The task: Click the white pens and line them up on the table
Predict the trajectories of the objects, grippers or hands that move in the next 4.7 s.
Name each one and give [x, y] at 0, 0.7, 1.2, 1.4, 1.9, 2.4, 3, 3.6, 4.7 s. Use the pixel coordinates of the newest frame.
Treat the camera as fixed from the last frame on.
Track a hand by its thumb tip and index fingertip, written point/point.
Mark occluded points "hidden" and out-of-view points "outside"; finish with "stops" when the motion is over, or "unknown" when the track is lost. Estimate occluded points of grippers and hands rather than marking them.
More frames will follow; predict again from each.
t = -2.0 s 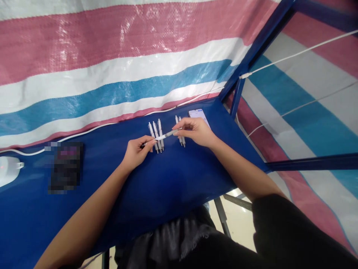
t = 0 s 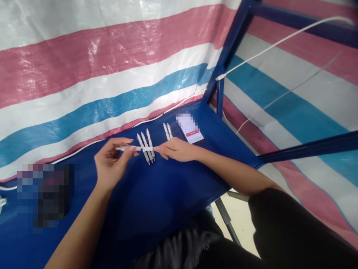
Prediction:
white pen with grey grip: [140, 149] [162, 130] [163, 137] [164, 137] [163, 137] [162, 139] [163, 138] [166, 141] [166, 141]
white pen with grey grip: [150, 144] [150, 144] [150, 144] [150, 144] [150, 144] [150, 144] [150, 144] [150, 144] [152, 127]
left hand: [136, 146]/[133, 141] [158, 116]/[153, 115] [165, 124]/[160, 120] [165, 124]/[160, 121] [165, 124]/[160, 119] [166, 126]/[161, 124] [162, 125]/[159, 123] [166, 127]/[162, 124] [150, 115]/[145, 121]
right hand: [151, 148]/[168, 158] [166, 122]/[174, 136] [165, 126]/[174, 136] [165, 127]/[175, 136] [166, 130]/[176, 137] [164, 140]/[163, 137] [165, 144]/[165, 142] [171, 144]/[172, 142] [155, 144]/[167, 143]

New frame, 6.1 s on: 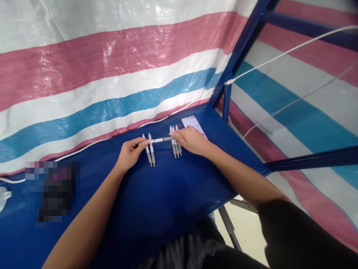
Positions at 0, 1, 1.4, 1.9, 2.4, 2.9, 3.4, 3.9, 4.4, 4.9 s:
white pen with grey grip: [159, 140] [156, 136] [162, 131] [162, 130] [158, 136] [158, 138] [159, 141] [158, 142] [166, 146] [171, 141]
left hand: [150, 141]/[150, 144] [145, 138]/[143, 153] [146, 138]/[145, 150] [145, 137]/[141, 151] [148, 139]/[149, 146] [148, 141]/[149, 146] [148, 142]/[149, 145] [148, 142]/[149, 145] [163, 140]/[158, 148] [153, 130]/[154, 136]
right hand: [170, 133]/[176, 141] [169, 131]/[170, 128] [180, 117]/[181, 117] [181, 115]/[183, 116] [169, 130]/[170, 127] [167, 138]/[170, 135] [167, 135]/[175, 142] [165, 140]/[177, 146] [167, 149]/[159, 131] [164, 139]/[164, 125]

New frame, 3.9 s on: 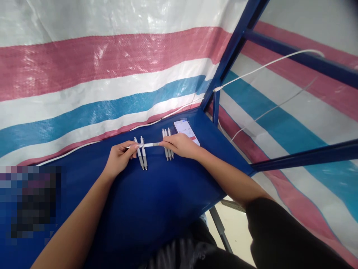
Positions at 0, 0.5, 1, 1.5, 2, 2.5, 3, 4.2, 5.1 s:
white pen with grey grip: [150, 145] [159, 149] [165, 144] [165, 141] [164, 140] [163, 141] [164, 139] [163, 145] [163, 145]
white pen with grey grip: [144, 153] [144, 153] [144, 153] [144, 153] [144, 153] [144, 153] [147, 154] [140, 137] [150, 140]
left hand: [140, 145]/[141, 148] [155, 143]/[150, 150] [145, 133]/[146, 139] [146, 137]/[144, 136] [148, 138]/[146, 137] [147, 138]/[146, 138] [151, 137]/[152, 132] [141, 126]/[137, 130] [146, 140]/[147, 139]
right hand: [158, 143]/[169, 148] [159, 152]/[151, 134] [156, 142]/[156, 128] [157, 137]/[159, 125] [156, 138]/[158, 123] [156, 139]/[156, 125] [157, 136]/[157, 122] [148, 145]/[164, 153] [159, 139]/[172, 146]

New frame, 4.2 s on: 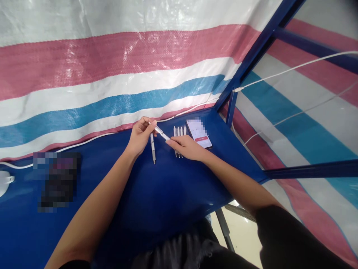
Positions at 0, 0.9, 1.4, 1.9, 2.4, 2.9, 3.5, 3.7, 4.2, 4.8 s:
white pen with grey grip: [160, 132] [169, 135] [168, 141] [167, 137] [166, 135] [170, 129] [172, 127] [167, 131] [168, 135] [168, 134]
left hand: [157, 121]/[153, 125] [161, 135]/[161, 134] [161, 141]/[158, 149] [159, 139]/[157, 146] [159, 138]/[159, 142] [159, 136]/[160, 137] stops
right hand: [164, 140]/[177, 150] [175, 135]/[185, 143] [173, 145]/[181, 145] [175, 138]/[179, 132] [177, 129]/[182, 133] [185, 120]/[186, 119] [187, 117]/[188, 117] [176, 126]/[178, 125] [176, 129]/[182, 136] [176, 132]/[184, 139]

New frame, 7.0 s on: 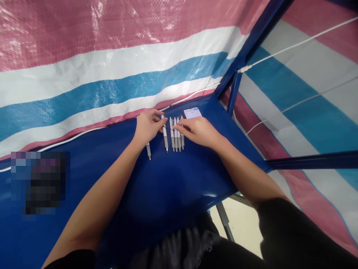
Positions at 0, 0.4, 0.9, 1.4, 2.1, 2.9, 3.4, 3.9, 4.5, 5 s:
white pen with grey grip: [148, 148] [148, 148] [148, 148] [148, 148] [155, 140] [174, 126] [163, 137] [167, 140] [169, 134] [163, 135]
left hand: [167, 119]/[165, 116] [168, 120]/[166, 118] [170, 121]/[167, 117] [152, 133]/[144, 128] [157, 133]/[153, 130] [158, 130]/[153, 125] [157, 138]/[153, 143] [156, 139]/[156, 136] [149, 137]/[150, 138] [150, 137]/[151, 139]
right hand: [174, 126]/[179, 133] [175, 121]/[178, 127] [174, 136]/[180, 135] [172, 137]/[179, 138] [171, 136]/[176, 134] [172, 127]/[189, 138] [170, 141]/[181, 143] [167, 136]/[181, 145] [170, 132]/[173, 131] [171, 125]/[179, 132]

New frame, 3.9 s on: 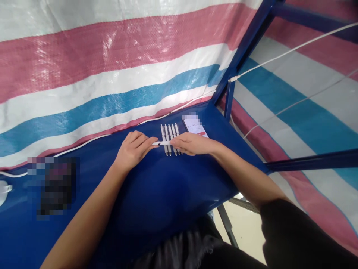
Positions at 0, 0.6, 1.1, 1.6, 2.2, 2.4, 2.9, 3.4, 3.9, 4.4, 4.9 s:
white pen with grey grip: [163, 143] [164, 139] [161, 139] [161, 135] [161, 131] [162, 126] [160, 128] [159, 128] [160, 126] [159, 135] [158, 137]
left hand: [157, 144]/[158, 141] [151, 142]/[152, 143] [152, 142]/[153, 144] [152, 141]/[153, 144] [152, 141]/[153, 141] [150, 139]/[151, 140] [150, 138]/[151, 141] [150, 138]/[151, 142] [151, 137]/[151, 142] [154, 142]/[155, 144] [154, 141]/[155, 142]
right hand: [167, 140]/[180, 149] [170, 137]/[172, 136] [170, 131]/[178, 136] [170, 123]/[176, 127] [176, 120]/[179, 116] [183, 113]/[186, 107] [181, 114]/[184, 110] [182, 113]/[185, 110] [182, 112]/[186, 110] [169, 128]/[171, 125] [170, 131]/[179, 137]

